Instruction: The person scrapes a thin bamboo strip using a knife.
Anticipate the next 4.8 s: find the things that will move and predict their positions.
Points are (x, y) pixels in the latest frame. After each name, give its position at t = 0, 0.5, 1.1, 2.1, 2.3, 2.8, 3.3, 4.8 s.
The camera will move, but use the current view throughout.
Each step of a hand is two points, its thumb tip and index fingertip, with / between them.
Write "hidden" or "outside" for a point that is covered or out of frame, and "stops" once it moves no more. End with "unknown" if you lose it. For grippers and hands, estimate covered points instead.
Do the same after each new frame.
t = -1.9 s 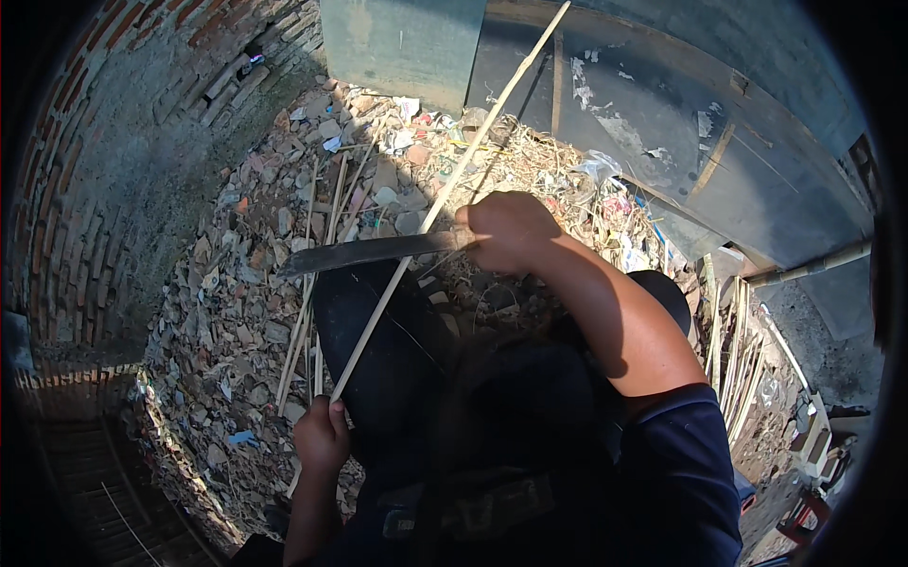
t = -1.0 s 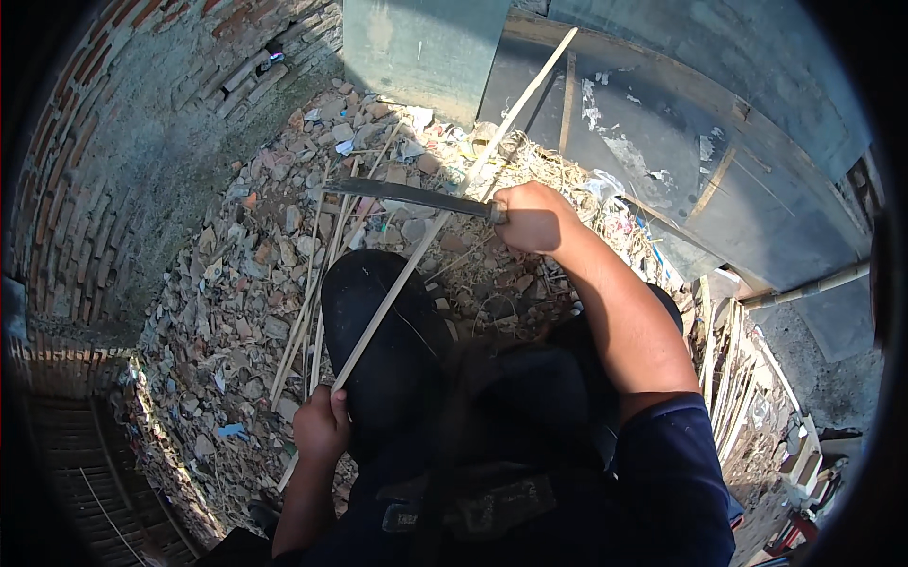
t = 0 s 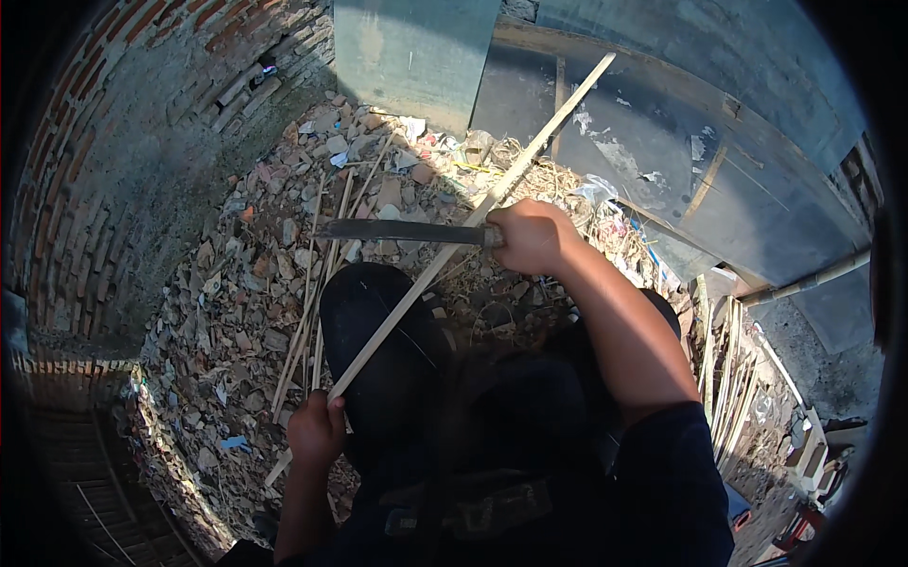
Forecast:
long thin bamboo strip: (444, 255) (439, 250) (443, 232) (425, 231) (431, 232) stops
long-bladed knife: (418, 232) (417, 228) (443, 179) (428, 202) (417, 219) (399, 237) (423, 211) (427, 201)
right hand: (510, 242)/(506, 227) (510, 240)/(506, 225) (520, 222)/(517, 201) (508, 234)/(508, 216) (501, 240)/(500, 225) (470, 256)/(486, 241) (502, 243)/(499, 229) (504, 236)/(503, 219)

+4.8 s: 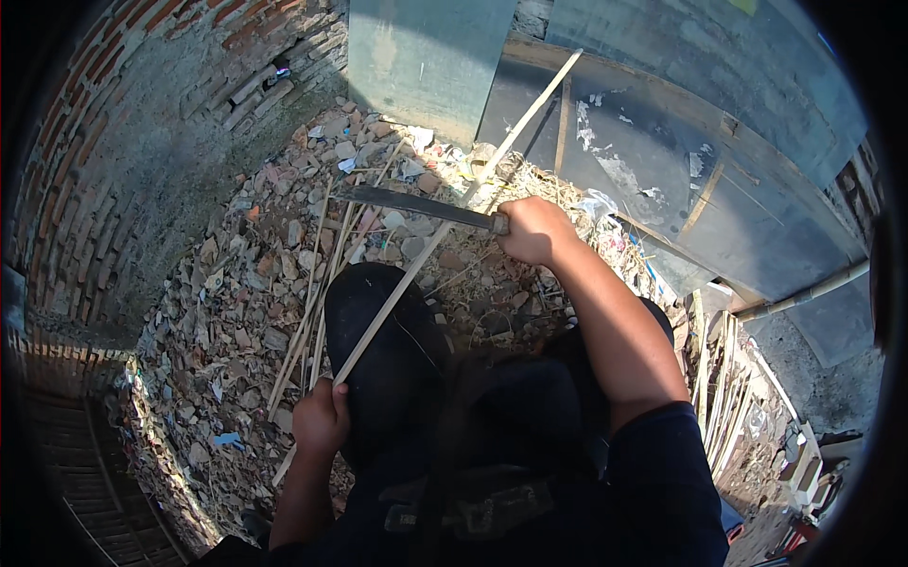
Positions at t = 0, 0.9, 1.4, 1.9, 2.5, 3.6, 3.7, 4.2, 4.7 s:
long thin bamboo strip: (436, 240) (435, 238) (437, 241) (444, 245) (438, 216) (425, 214) (430, 219) (431, 234) (438, 239)
long-bladed knife: (431, 208) (420, 221) (414, 234) (418, 237) (505, 126) (420, 192) (415, 221) (398, 269) (412, 226)
left hand: (341, 387)/(332, 394) (342, 386)/(332, 396) (342, 386)/(332, 395) (343, 385)/(332, 394) (302, 396)/(298, 404) (346, 385)/(345, 398) (346, 383)/(343, 395) (351, 385)/(340, 389) (350, 378)/(338, 387)
right hand: (504, 243)/(503, 227) (500, 248)/(497, 234) (504, 242)/(492, 224) (512, 240)/(509, 227) (564, 198)/(566, 177) (514, 232)/(522, 204) (503, 247)/(505, 218) (487, 269)/(490, 250) (486, 260)/(486, 242)

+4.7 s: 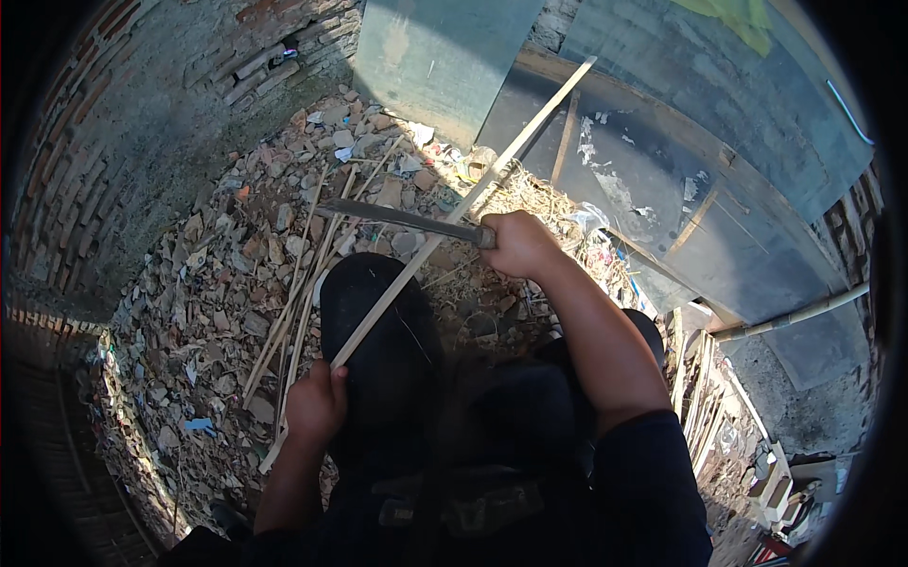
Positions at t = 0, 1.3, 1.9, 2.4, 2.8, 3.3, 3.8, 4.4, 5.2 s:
long-bladed knife: (414, 221) (448, 184) (387, 266) (416, 217) (428, 199) (400, 236) (397, 247) (437, 196) (434, 189)
right hand: (484, 261)/(486, 243) (499, 238)/(506, 226) (472, 267)/(473, 250) (486, 254)/(487, 240) (496, 245)/(498, 230) (474, 265)/(474, 248) (481, 261)/(481, 246) (497, 244)/(501, 230) (497, 240)/(500, 226)

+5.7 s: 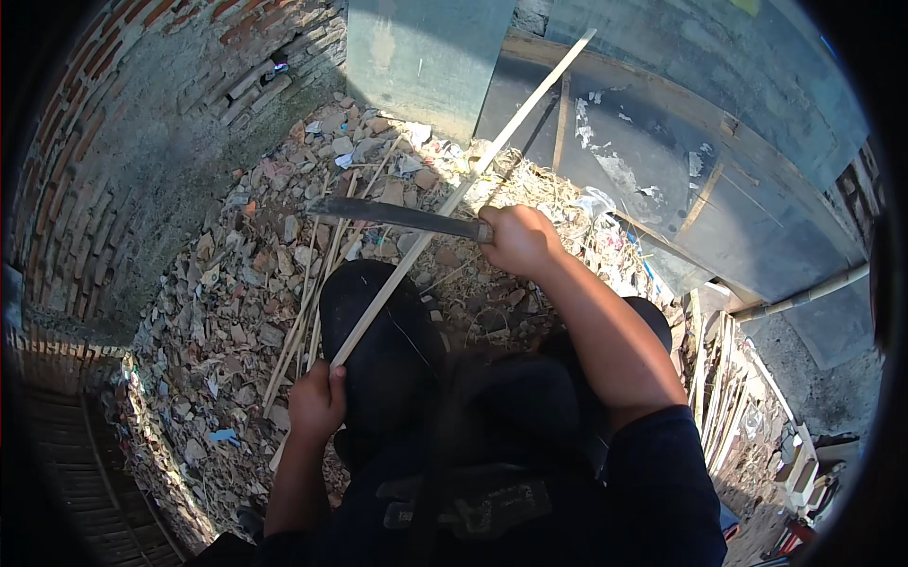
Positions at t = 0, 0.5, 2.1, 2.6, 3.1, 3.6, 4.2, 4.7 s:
long-bladed knife: (409, 218) (418, 230) (423, 196) (400, 265) (433, 187) (477, 145) (473, 171) (453, 188)
left hand: (340, 366)/(329, 379) (341, 366)/(330, 380) (333, 387)/(323, 393) (332, 387)/(323, 395) (334, 382)/(323, 391) (336, 380)/(326, 390) (324, 386)/(315, 395) (308, 398)/(300, 409)
right hand: (493, 242)/(496, 228) (507, 227)/(505, 209) (502, 235)/(503, 220) (493, 247)/(490, 230) (511, 226)/(510, 208) (532, 206)/(535, 192) (536, 213)/(543, 200) (531, 221)/(531, 206)

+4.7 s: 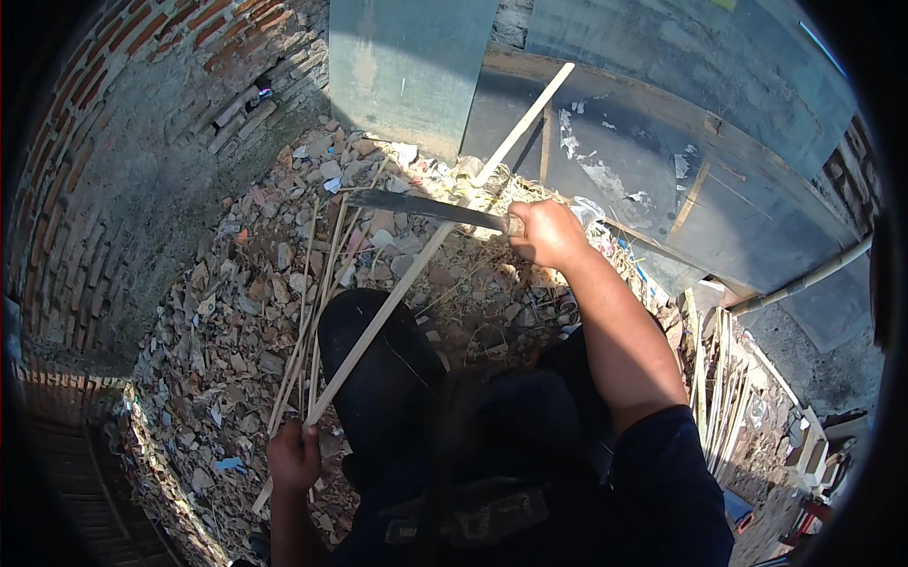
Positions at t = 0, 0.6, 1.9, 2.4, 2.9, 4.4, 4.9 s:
long-bladed knife: (440, 211) (434, 249) (556, 104) (394, 278) (408, 246) (437, 195) (438, 195)
left hand: (312, 426)/(305, 437) (308, 431)/(301, 443) (333, 444)/(329, 449) (349, 419)/(343, 425) (346, 413)/(342, 425) (344, 407)/(341, 418) (345, 406)/(339, 417)
right hand: (519, 238)/(518, 222) (525, 237)/(524, 221) (558, 180)/(568, 170) (485, 277)/(478, 254) (486, 268)/(481, 251) (499, 246)/(502, 228) (508, 237)/(507, 222)

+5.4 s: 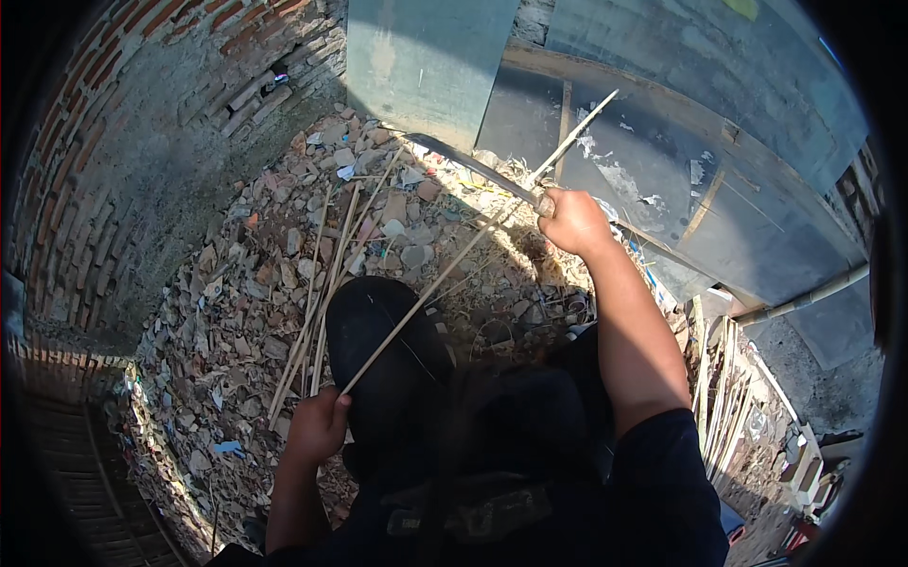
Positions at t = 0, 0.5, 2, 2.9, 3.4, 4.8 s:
long-bladed knife: (484, 170) (432, 221) (410, 257) (432, 244) (417, 253) (396, 265)
right hand: (548, 223)/(549, 205) (512, 252)/(510, 237) (498, 258)/(493, 242) (522, 244)/(520, 229) (503, 263)/(502, 245) (487, 269)/(483, 251)

